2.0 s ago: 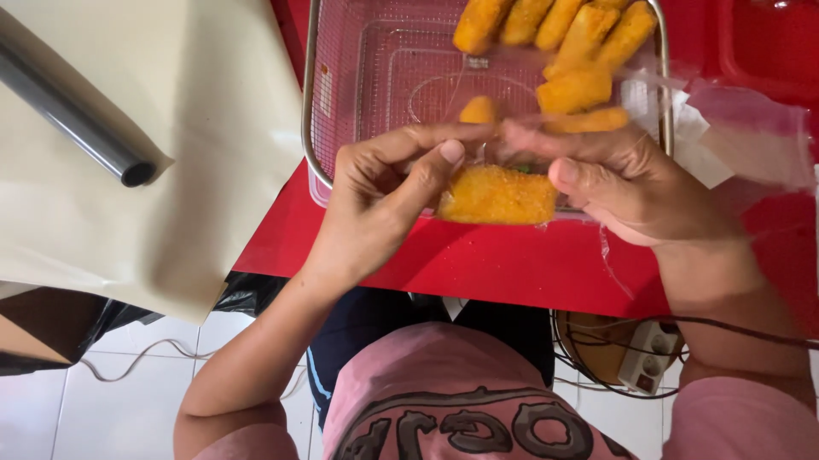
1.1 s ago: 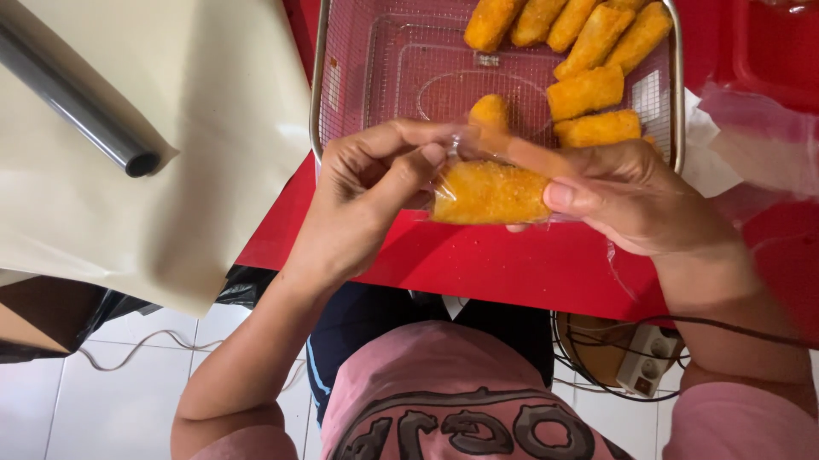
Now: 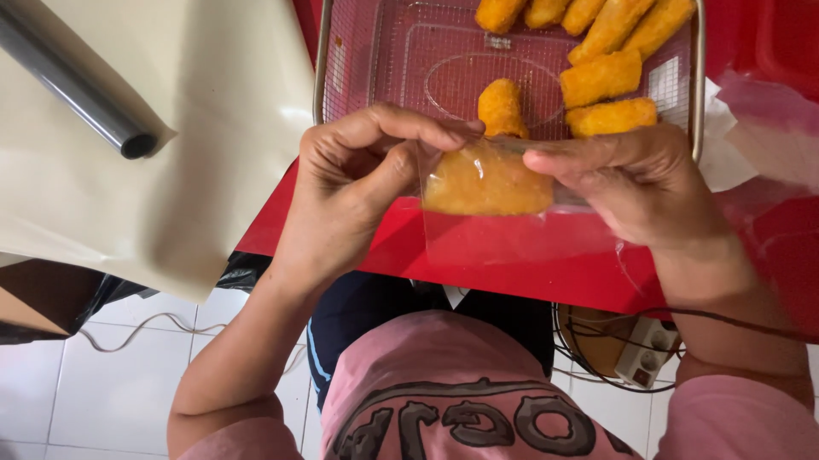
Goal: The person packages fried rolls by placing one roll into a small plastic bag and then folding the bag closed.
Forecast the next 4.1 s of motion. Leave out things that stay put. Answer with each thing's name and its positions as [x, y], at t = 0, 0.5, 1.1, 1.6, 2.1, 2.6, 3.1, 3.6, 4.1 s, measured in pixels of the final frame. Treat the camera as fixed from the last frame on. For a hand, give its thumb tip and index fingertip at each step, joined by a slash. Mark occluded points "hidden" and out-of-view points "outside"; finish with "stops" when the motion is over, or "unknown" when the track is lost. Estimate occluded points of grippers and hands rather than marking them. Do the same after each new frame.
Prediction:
breaded fried roll: [486, 181] [486, 189] [488, 191] [486, 194] [489, 188] [495, 172] [513, 170] [493, 171] [510, 165]
small clear plastic bag: [509, 198] [506, 205] [504, 206] [493, 198] [500, 192] [497, 174] [513, 170] [494, 168] [514, 167]
left hand: [419, 155]/[446, 147] [422, 153]/[434, 157] [452, 205]/[432, 151] [445, 182]/[442, 138] [446, 223]/[468, 159] [466, 206]/[482, 135] [485, 187]/[494, 126] [480, 154]/[472, 131] [491, 148]/[476, 83]
right hand: [565, 185]/[560, 170] [568, 202]/[554, 202] [559, 203]/[543, 202] [547, 248]/[540, 195] [554, 237]/[547, 177] [499, 226]/[502, 123] [572, 131]/[488, 167] [538, 182]/[518, 149] [572, 189]/[544, 152]

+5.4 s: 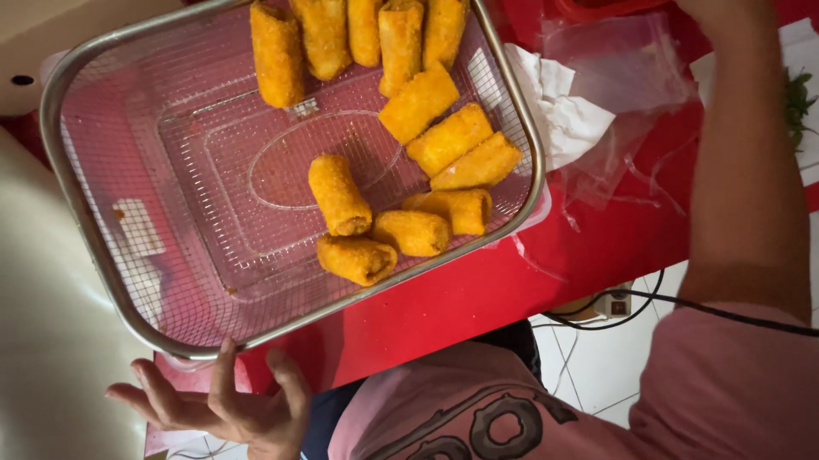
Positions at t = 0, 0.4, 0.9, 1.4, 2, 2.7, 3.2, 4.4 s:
small clear plastic bag: hidden hidden hidden hidden [450, 165] [313, 227] [295, 256] [319, 216]
stack of clear plastic bags: [614, 66] [601, 60] [606, 69] [651, 30] [506, 243] [632, 64] hidden [589, 262]
left hand: [267, 344]/[228, 343] [258, 342]/[221, 340] [258, 345]/[223, 339] [278, 369]/[261, 353] [478, 354]/[451, 206] [327, 289]/[357, 253] [303, 273]/[325, 224] [231, 296]/[236, 178]
right hand: outside [611, 92]/[641, 55] [656, 30]/[661, 19] outside [572, 181]/[562, 145] [720, 41]/[706, 61] [490, 173]/[486, 188] [375, 143]/[444, 168]

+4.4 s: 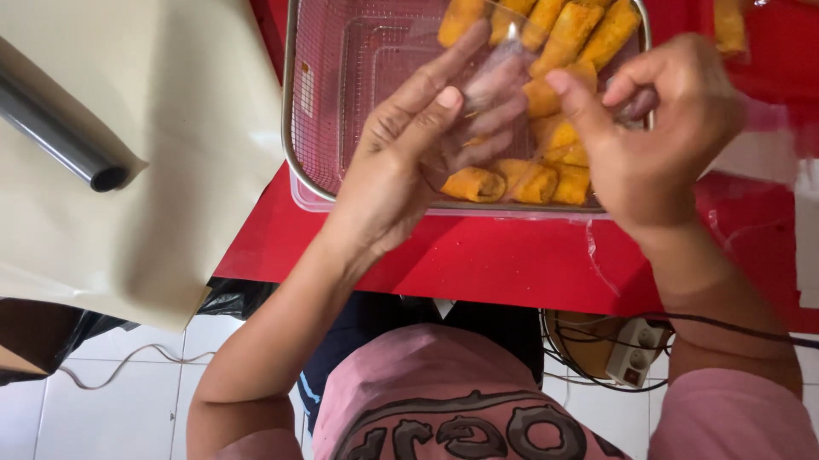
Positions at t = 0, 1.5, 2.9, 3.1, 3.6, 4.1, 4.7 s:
breaded fried roll: [473, 125] [473, 125] [566, 35] [548, 23] [519, 23] [504, 16] [496, 25]
small clear plastic bag: [512, 96] [497, 62] [375, 43] [397, 47] [398, 43] [403, 40] [394, 58]
left hand: [458, 101]/[481, 36] [443, 16]/[474, 33] [316, 16]/[366, 37] [344, 16]/[388, 36] [330, 5]/[396, 7] [401, 76]/[411, 10] [373, 54]/[397, 12]
right hand: [560, 71]/[621, 93] [520, 144]/[473, 39] [602, 26]/outside [590, 40]/outside [553, 62]/outside [543, 39]/outside [547, 33]/outside

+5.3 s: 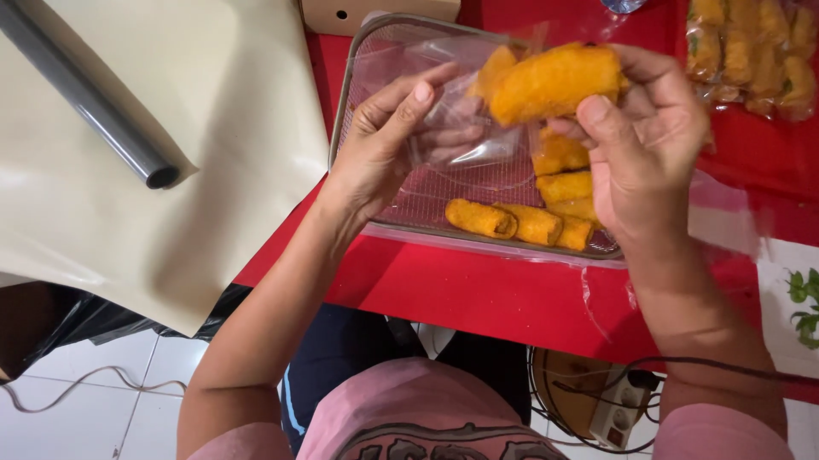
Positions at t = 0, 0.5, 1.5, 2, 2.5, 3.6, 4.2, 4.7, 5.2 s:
breaded fried roll: [554, 83] [601, 67] [594, 74] [602, 76] [589, 90] [528, 166] stops
small clear plastic bag: [463, 102] [468, 99] [460, 103] [481, 97] [473, 92] [462, 125] [465, 136] [457, 120] [476, 126]
left hand: [425, 98]/[453, 70] [444, 111]/[442, 108] [457, 112]/[458, 110] [450, 94]/[453, 102] [440, 87]/[455, 76] [442, 102]/[445, 114] [451, 105]/[455, 110] [423, 100]/[425, 100] [448, 110]/[448, 108]
right hand: [587, 107]/[605, 53] [623, 104]/[671, 50] [616, 105]/[661, 55] [621, 107]/[663, 61] [610, 96]/[628, 59] [490, 139]/[487, 129] [520, 123]/[520, 114] [671, 195]/[657, 154] [611, 234]/[619, 226]

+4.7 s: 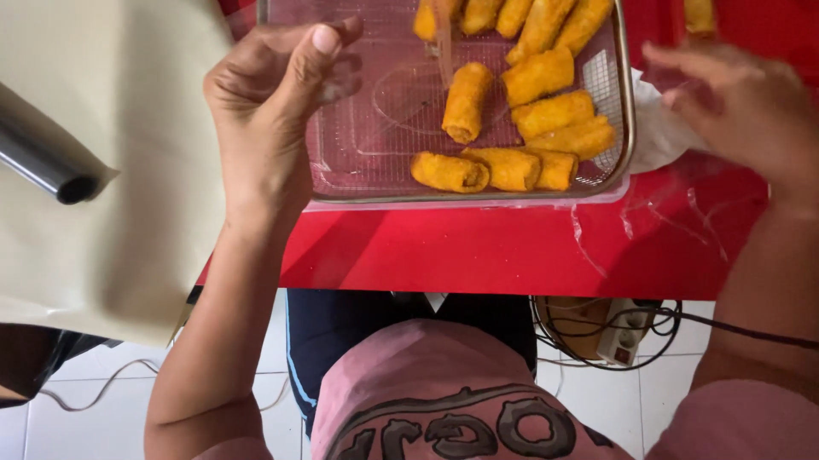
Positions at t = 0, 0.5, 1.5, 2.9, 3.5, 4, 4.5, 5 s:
small clear plastic bag: [377, 61] [406, 65] [438, 79] [483, 112] [494, 140] [473, 134] [448, 111] [409, 79]
left hand: [323, 45]/[331, 42] [362, 51]/[367, 46] [399, 69]/[399, 55] [433, 96]/[459, 55] [417, 118]/[461, 96] [415, 97]/[439, 117] [384, 72]/[416, 84] [338, 49]/[378, 63]
right hand: [669, 100]/[651, 50] [604, 155]/[613, 145] [507, 102]/[492, 83] [481, 136]/[464, 94] [479, 197]/[420, 132] [465, 208]/[423, 128] [466, 173]/[430, 109] [725, 73]/[717, 53]

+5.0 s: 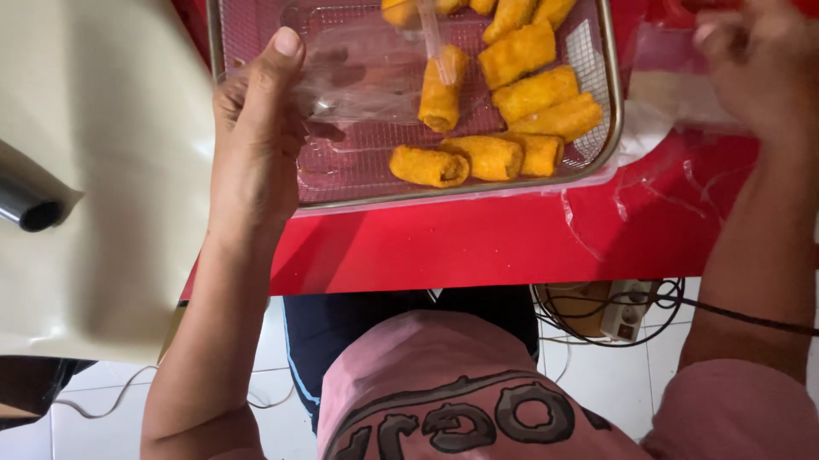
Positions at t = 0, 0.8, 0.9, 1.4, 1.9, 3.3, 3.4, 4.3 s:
breaded fried roll: [442, 88] [442, 88] [442, 88] [442, 88] [439, 96] [398, 108] [398, 104] [389, 100]
small clear plastic bag: [365, 70] [362, 65] [364, 66] [349, 61] [326, 66] [362, 104] [360, 102] [369, 104]
left hand: [278, 45]/[333, 54] [272, 42]/[317, 58] [272, 42]/[321, 57] [248, 40]/[301, 56] [214, 42]/[295, 52] [362, 115]/[368, 88] [363, 116]/[367, 83] [377, 123]/[398, 88]
right hand: [717, 30]/[708, 10] [691, 4]/[688, 6] [666, 2]/[663, 6] [483, 93]/[441, 64] [460, 106]/[441, 59] [442, 120]/[442, 81] [443, 117]/[436, 76] [434, 102]/[431, 60]

